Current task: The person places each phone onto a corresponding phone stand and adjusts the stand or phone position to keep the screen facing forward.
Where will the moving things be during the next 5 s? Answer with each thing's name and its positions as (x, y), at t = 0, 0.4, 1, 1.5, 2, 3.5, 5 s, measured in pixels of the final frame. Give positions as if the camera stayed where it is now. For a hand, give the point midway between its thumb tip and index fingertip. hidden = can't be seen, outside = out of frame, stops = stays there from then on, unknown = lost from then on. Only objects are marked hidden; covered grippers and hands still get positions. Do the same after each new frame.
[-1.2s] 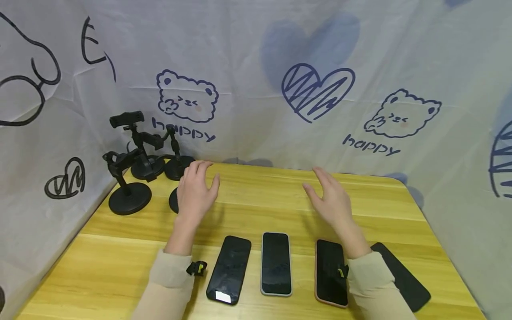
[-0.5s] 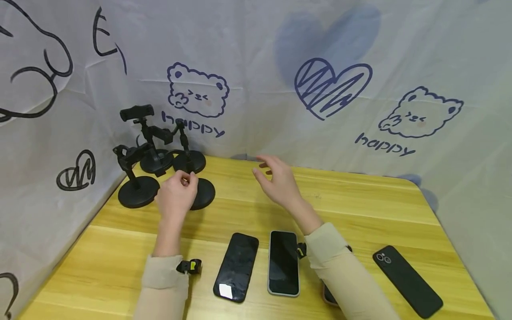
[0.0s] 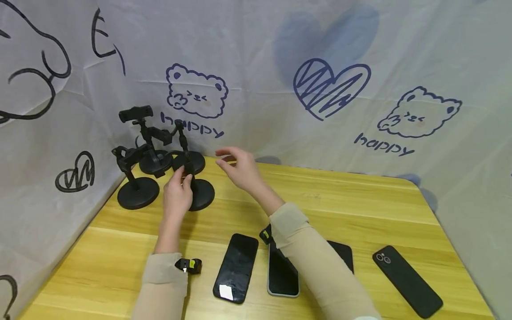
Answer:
black phone stand: (193, 180) (194, 179) (213, 184) (237, 186) (261, 183) (312, 182) (359, 180)
left hand: (190, 170) (191, 171) (212, 177) (233, 176) (256, 172) (304, 177) (338, 199)
right hand: (217, 157) (199, 154) (210, 158) (237, 157) (262, 155) (320, 168) (365, 166)

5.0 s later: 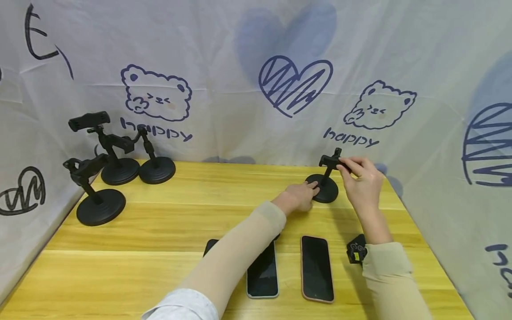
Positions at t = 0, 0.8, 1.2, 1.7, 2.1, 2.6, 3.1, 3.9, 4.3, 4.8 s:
black smartphone: (211, 246) (211, 246) (211, 246) (211, 246) (211, 246) (211, 276) (212, 275) (210, 264) (217, 243) (231, 204)
left hand: (312, 195) (301, 193) (276, 188) (232, 202) (221, 229) (229, 249) (230, 253) (226, 242) (228, 224) (239, 192)

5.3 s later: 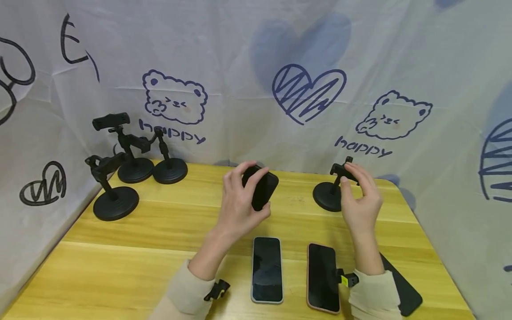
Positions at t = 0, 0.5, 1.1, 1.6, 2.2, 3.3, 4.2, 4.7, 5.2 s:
black smartphone: (259, 188) (264, 192) (276, 199) (278, 200) (279, 190) (275, 194) (278, 215) (276, 205) (274, 192)
left hand: (266, 185) (269, 188) (280, 196) (282, 196) (267, 186) (261, 192) (267, 208) (263, 192) (262, 188)
right hand: (338, 170) (306, 178) (283, 193) (286, 191) (303, 184) (297, 186) (281, 211) (283, 203) (285, 196)

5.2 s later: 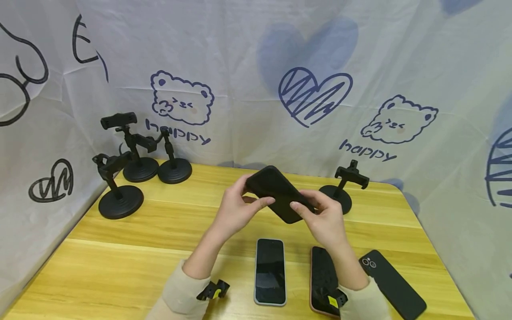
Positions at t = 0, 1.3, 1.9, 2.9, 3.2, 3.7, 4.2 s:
black smartphone: (280, 194) (278, 204) (281, 208) (295, 192) (301, 187) (330, 173) (360, 159)
left hand: (267, 189) (274, 199) (273, 204) (274, 198) (279, 193) (304, 179) (320, 169)
right hand: (290, 198) (287, 199) (283, 202) (299, 190) (302, 188) (326, 176) (355, 164)

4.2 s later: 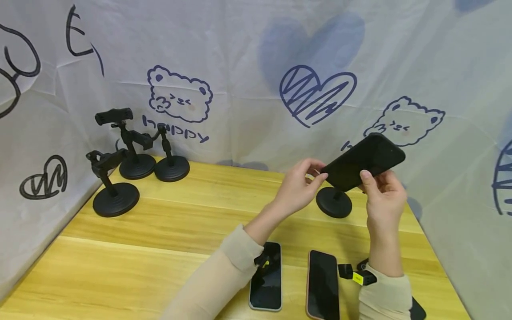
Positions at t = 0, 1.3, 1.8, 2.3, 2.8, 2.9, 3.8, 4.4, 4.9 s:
black smartphone: (362, 163) (378, 164) (378, 165) (377, 165) (376, 166) (375, 166) (362, 165) stops
left hand: (321, 172) (336, 171) (336, 173) (333, 171) stops
right hand: (357, 167) (370, 168) (370, 168) (369, 169) (368, 170) (366, 170) (363, 163) (370, 149) (370, 148)

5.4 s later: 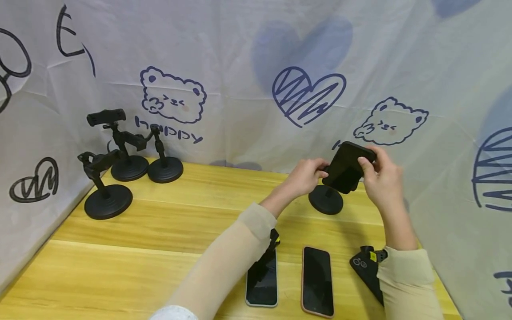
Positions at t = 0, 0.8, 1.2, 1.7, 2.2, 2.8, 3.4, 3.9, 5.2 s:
black phone stand: (159, 148) (159, 148) (159, 148) (159, 148) (159, 148) (159, 148) (159, 148) (159, 147) (182, 157)
left hand: (323, 169) (322, 168) (322, 169) (323, 169) (323, 166) (251, 144) (174, 148) (160, 150) (184, 159)
right hand: (355, 152) (350, 158) (349, 159) (356, 168) (348, 181) stops

